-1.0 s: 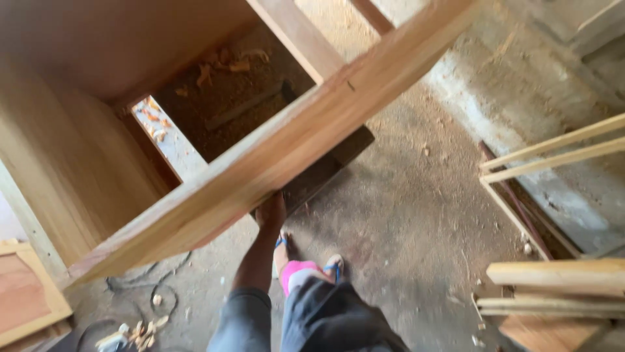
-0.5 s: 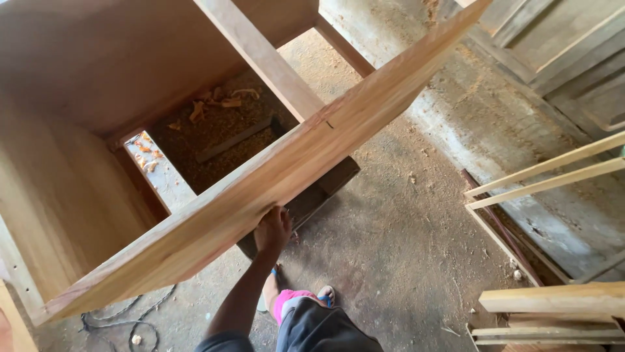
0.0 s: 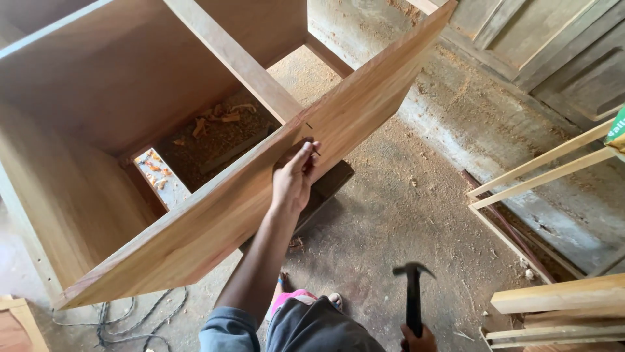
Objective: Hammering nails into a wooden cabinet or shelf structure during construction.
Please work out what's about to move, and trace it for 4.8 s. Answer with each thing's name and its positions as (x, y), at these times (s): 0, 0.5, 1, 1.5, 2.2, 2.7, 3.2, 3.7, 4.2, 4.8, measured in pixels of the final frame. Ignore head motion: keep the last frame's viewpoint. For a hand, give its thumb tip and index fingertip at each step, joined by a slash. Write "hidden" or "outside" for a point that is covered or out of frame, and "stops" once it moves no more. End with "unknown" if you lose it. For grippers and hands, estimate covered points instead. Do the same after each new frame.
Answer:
black claw hammer: (413, 298) (385, 259) (365, 235) (335, 208) (338, 214) (322, 231) (307, 237) (310, 248) (291, 240) (318, 219)
left hand: (307, 146)/(311, 139) (304, 144)/(309, 142) (303, 143)/(308, 143) (303, 140)/(309, 141) (238, 125)/(243, 116) (262, 97)/(281, 85) (275, 97)/(291, 89) (237, 66)/(276, 59) (261, 67)/(268, 72) (261, 69)/(267, 77)
right hand: (401, 321)/(405, 324) (374, 298)/(378, 298) (337, 267)/(346, 260) (309, 236)/(316, 233) (306, 235)/(312, 232) (286, 246)/(296, 242) (273, 251)/(282, 247) (274, 264)/(282, 261) (274, 264)/(294, 258) (291, 223)/(296, 213)

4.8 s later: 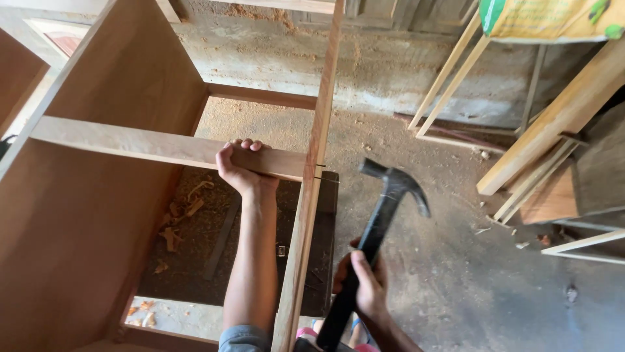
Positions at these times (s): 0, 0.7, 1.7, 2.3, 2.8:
black claw hammer: (376, 233) (407, 232) (339, 89) (335, 40) (264, 90)
left hand: (229, 144)/(238, 147) (233, 142)/(242, 145) (232, 166)/(183, 164) (253, 166)/(223, 162) (202, 134)/(189, 154)
right hand: (358, 253)/(352, 242) (376, 255)/(369, 247) (358, 108)/(358, 89) (346, 45)/(339, 33) (276, 82)/(277, 79)

